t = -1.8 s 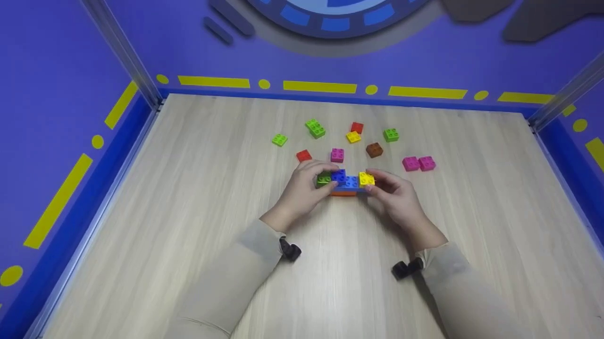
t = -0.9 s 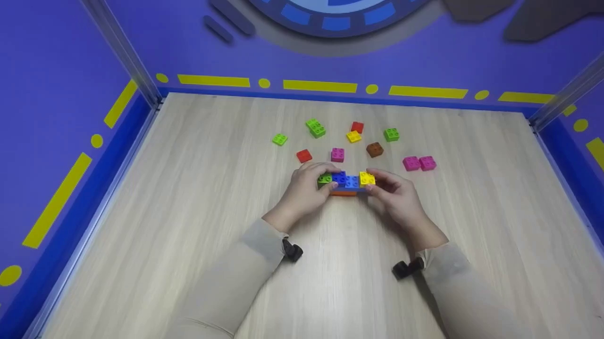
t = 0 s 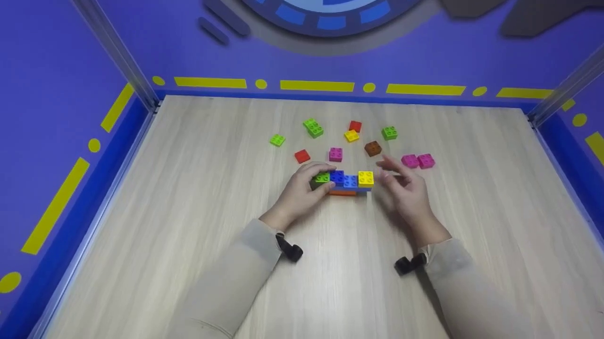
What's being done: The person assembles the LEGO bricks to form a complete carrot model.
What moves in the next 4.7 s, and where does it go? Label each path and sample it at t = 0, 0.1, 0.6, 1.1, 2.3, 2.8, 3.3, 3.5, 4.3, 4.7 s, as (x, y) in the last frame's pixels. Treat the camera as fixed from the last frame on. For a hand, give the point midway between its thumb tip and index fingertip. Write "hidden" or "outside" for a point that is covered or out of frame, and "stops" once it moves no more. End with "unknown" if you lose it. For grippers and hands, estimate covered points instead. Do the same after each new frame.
pink LEGO brick: (426, 161) (426, 161) (426, 161) (424, 161) (399, 159) (373, 166) (357, 174) stops
right hand: (386, 168) (400, 164) (442, 157) (430, 164) (405, 162) (376, 168) (361, 178) (360, 178) stops

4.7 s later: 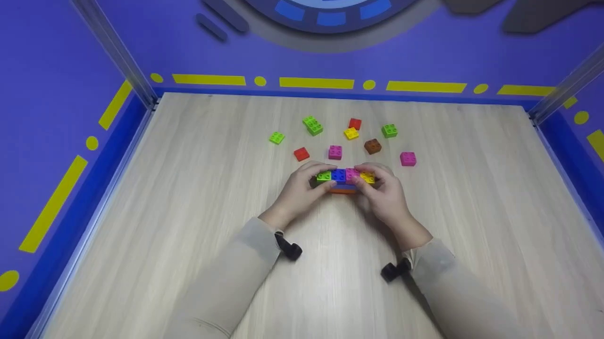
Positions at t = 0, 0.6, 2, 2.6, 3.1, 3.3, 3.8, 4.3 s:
pink LEGO brick: (335, 152) (335, 152) (335, 152) (330, 151) (329, 148) (329, 145) (327, 158) (329, 167)
left hand: (340, 178) (340, 178) (342, 155) (333, 156) (332, 150) (333, 149) (333, 161) (335, 172)

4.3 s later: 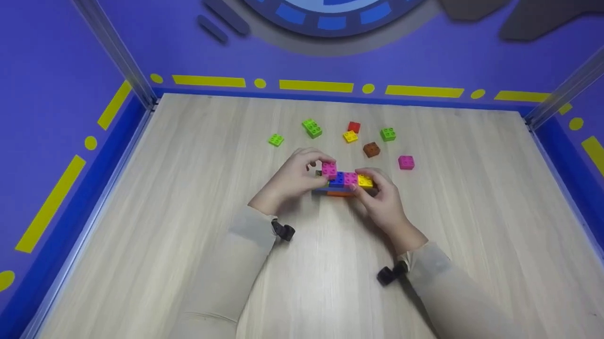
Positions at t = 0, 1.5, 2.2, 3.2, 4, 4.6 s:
pink LEGO brick: (406, 162) (405, 162) (403, 167) (365, 173) stops
right hand: (355, 181) (411, 161) (406, 168) (369, 175) (366, 177) (364, 177)

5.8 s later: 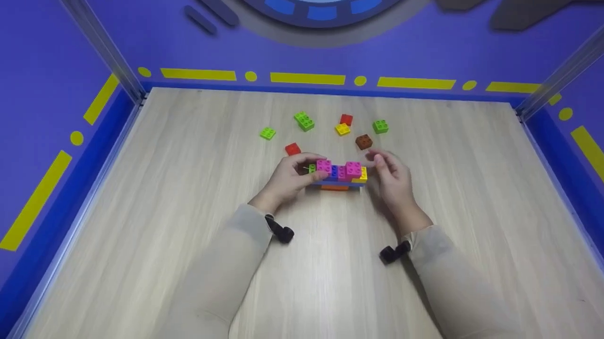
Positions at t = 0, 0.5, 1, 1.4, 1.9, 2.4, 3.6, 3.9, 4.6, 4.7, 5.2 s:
brown LEGO brick: (363, 141) (363, 141) (363, 142) (365, 151) (363, 148) (356, 148) (339, 168) stops
right hand: (374, 158) (369, 153) (366, 152) (368, 155) (368, 150) (361, 152) (343, 172) (342, 173) (343, 171) (345, 169) (353, 177)

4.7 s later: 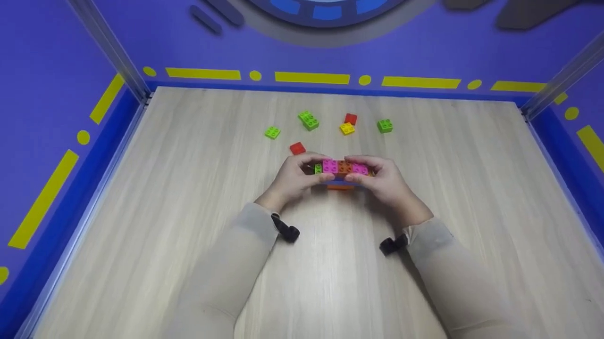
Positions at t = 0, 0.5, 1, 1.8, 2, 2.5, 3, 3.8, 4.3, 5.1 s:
lime green LEGO brick: (311, 122) (311, 122) (311, 122) (312, 121) (313, 123) (317, 128) (325, 140) (337, 161) stops
left hand: (335, 171) (333, 170) (323, 158) (317, 123) (318, 127) (322, 131) (332, 145) (341, 167) (343, 167) (337, 170)

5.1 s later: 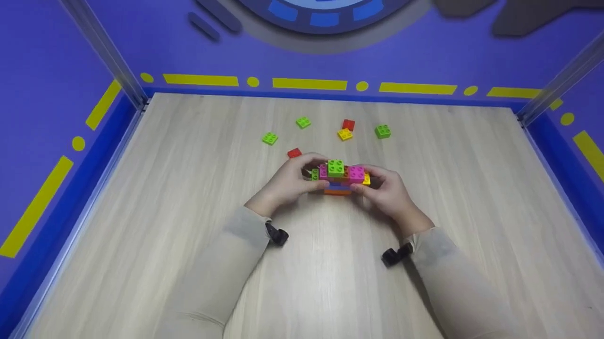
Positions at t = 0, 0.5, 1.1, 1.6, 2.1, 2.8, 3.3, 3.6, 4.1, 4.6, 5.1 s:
lime green LEGO brick: (382, 131) (382, 131) (381, 131) (380, 132) (382, 142) (367, 156) (353, 165) stops
left hand: (335, 175) (330, 177) (330, 178) (330, 178) (331, 178) (330, 178) (331, 178) (330, 178) (331, 178) (331, 177) (318, 164)
right hand: (354, 180) (386, 141) (386, 140) (387, 137) (384, 145) (371, 162) (356, 168) (353, 170) stops

